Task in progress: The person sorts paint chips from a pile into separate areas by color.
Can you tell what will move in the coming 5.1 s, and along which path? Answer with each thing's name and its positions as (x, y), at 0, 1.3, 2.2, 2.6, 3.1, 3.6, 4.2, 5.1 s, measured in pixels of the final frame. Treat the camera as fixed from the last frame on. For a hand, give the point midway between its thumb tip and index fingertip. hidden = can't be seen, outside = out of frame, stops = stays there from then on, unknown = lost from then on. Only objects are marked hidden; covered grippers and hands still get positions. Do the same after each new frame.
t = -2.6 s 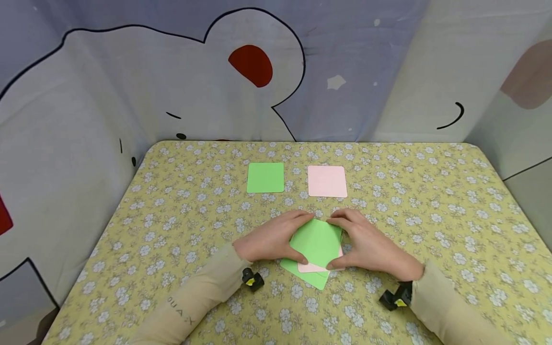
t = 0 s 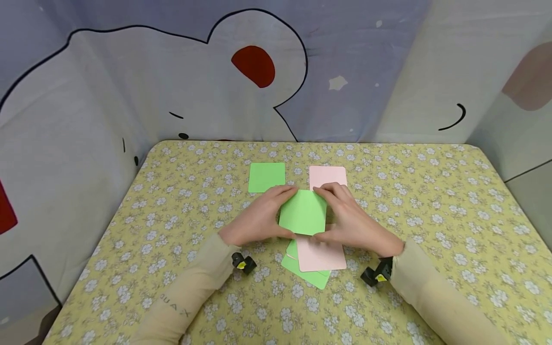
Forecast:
green paint chip: (303, 212) (281, 194) (268, 169) (267, 173) stops
left hand: (293, 211) (273, 194) (260, 169) (259, 174) (259, 176) (260, 174) (269, 171) (287, 184)
right hand: (310, 212) (288, 194) (274, 168) (272, 173) (272, 176) (274, 172) (282, 163) (308, 175)

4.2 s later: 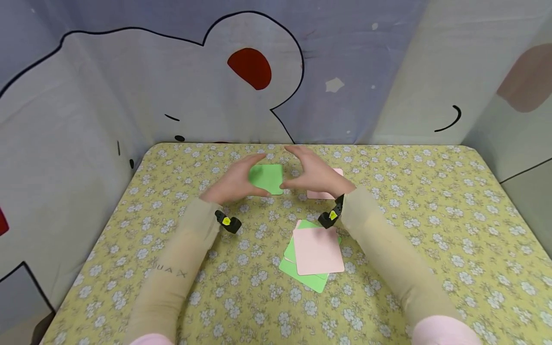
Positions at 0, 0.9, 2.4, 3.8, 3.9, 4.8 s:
pink paint chip: (318, 250) (318, 250) (318, 250) (319, 249) (318, 249) (321, 235)
left hand: (266, 173) (284, 186) (300, 229) (308, 247) (308, 247) (308, 233)
right hand: (279, 165) (305, 177) (326, 227) (322, 247) (322, 247) (325, 233)

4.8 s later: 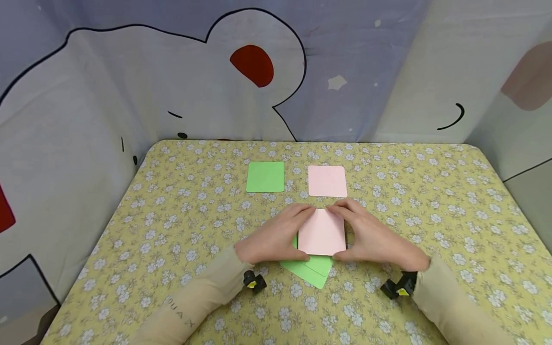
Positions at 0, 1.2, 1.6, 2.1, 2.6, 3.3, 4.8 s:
pink paint chip: (322, 232) (328, 190) (329, 181) (329, 174) (327, 179) stops
left hand: (309, 230) (316, 190) (318, 180) (318, 174) (317, 179) (316, 179) (314, 192)
right hand: (326, 230) (332, 191) (332, 182) (332, 173) (329, 179) (329, 178) (332, 182)

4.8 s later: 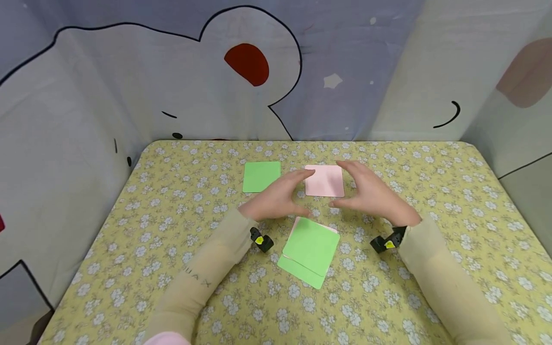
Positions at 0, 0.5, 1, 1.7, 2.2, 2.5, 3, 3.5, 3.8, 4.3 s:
green paint chip: (310, 246) (310, 246) (310, 246) (310, 246) (312, 246) (312, 246) (312, 243) (312, 237) (312, 234) (310, 228)
left hand: (311, 191) (313, 205) (309, 213) (306, 229) (305, 238) (306, 237) (306, 235) (307, 231) (304, 230) (303, 224)
right hand: (329, 182) (330, 192) (328, 204) (324, 225) (318, 239) (317, 241) (316, 241) (316, 238) (315, 235) (316, 229)

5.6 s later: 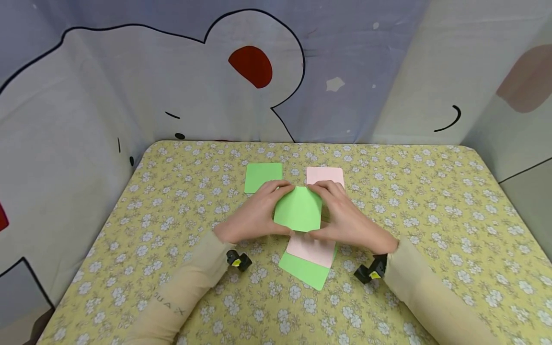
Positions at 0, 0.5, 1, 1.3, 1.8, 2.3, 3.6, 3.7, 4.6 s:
green paint chip: (298, 209) (285, 196) (278, 183) (275, 179) (267, 169) (264, 177) stops
left hand: (291, 208) (279, 195) (271, 183) (269, 179) (261, 170) (258, 177) (270, 175) (272, 176) (293, 205)
right hand: (304, 209) (292, 197) (283, 186) (281, 181) (272, 169) (268, 176) (282, 169) (283, 170) (309, 192)

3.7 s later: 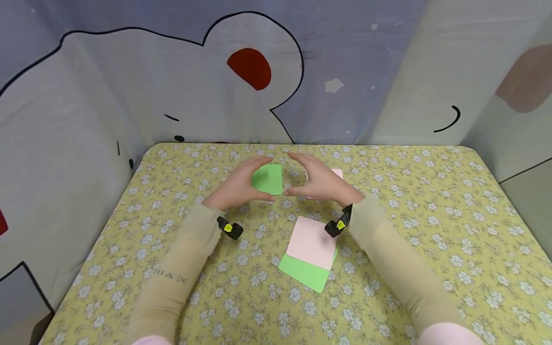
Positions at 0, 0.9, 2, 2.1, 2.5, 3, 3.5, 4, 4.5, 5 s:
pink paint chip: (312, 242) (312, 242) (312, 242) (312, 242) (313, 243) (312, 243) (313, 240) (317, 229) (322, 209) (326, 188)
left hand: (271, 177) (293, 207) (303, 231) (304, 232) (306, 234) (306, 236) (307, 235) (307, 226) (310, 208) (314, 187)
right hand: (283, 172) (308, 193) (321, 228) (321, 231) (320, 240) (319, 243) (317, 242) (322, 229) (328, 211) (330, 188)

